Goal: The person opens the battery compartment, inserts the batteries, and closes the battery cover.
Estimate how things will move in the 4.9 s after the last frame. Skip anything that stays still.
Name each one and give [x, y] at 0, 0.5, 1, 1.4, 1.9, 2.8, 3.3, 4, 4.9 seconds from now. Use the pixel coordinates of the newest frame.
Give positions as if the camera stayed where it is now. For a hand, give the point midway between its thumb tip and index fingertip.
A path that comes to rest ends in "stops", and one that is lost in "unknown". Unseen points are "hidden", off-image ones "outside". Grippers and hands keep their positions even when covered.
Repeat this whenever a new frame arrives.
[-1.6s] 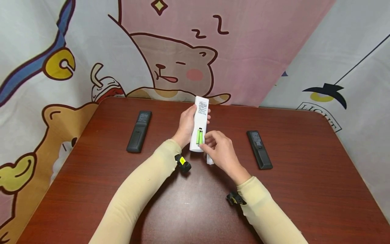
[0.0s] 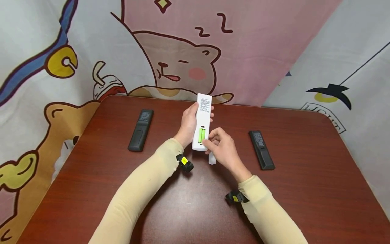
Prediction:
white battery cover: [212, 158] [212, 158] [212, 158] [212, 158] [212, 158] [212, 156] [211, 156] [211, 150] [207, 138]
right hand: [210, 140] [209, 140] [211, 138] [213, 139] [215, 144] [215, 151] [216, 151] [217, 143] [214, 131]

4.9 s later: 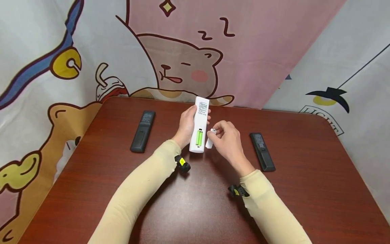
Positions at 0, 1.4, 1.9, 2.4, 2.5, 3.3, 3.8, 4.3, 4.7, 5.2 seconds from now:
white battery cover: [211, 138] [203, 138] stops
right hand: [216, 132] [210, 131] [209, 133] stops

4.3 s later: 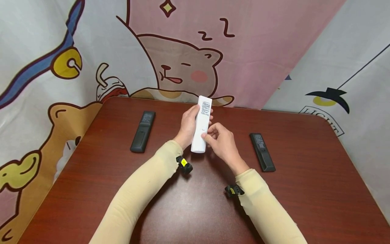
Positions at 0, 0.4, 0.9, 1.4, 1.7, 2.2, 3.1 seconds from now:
white remote control: [202, 125] [202, 125] [202, 125] [202, 124] [202, 123] [203, 124] [211, 123]
white battery cover: [200, 138] [201, 139] [200, 138] [201, 137] [202, 137] [204, 137] [216, 136]
right hand: [210, 135] [210, 135] [209, 135] [208, 136] [207, 137] [207, 138] [219, 135]

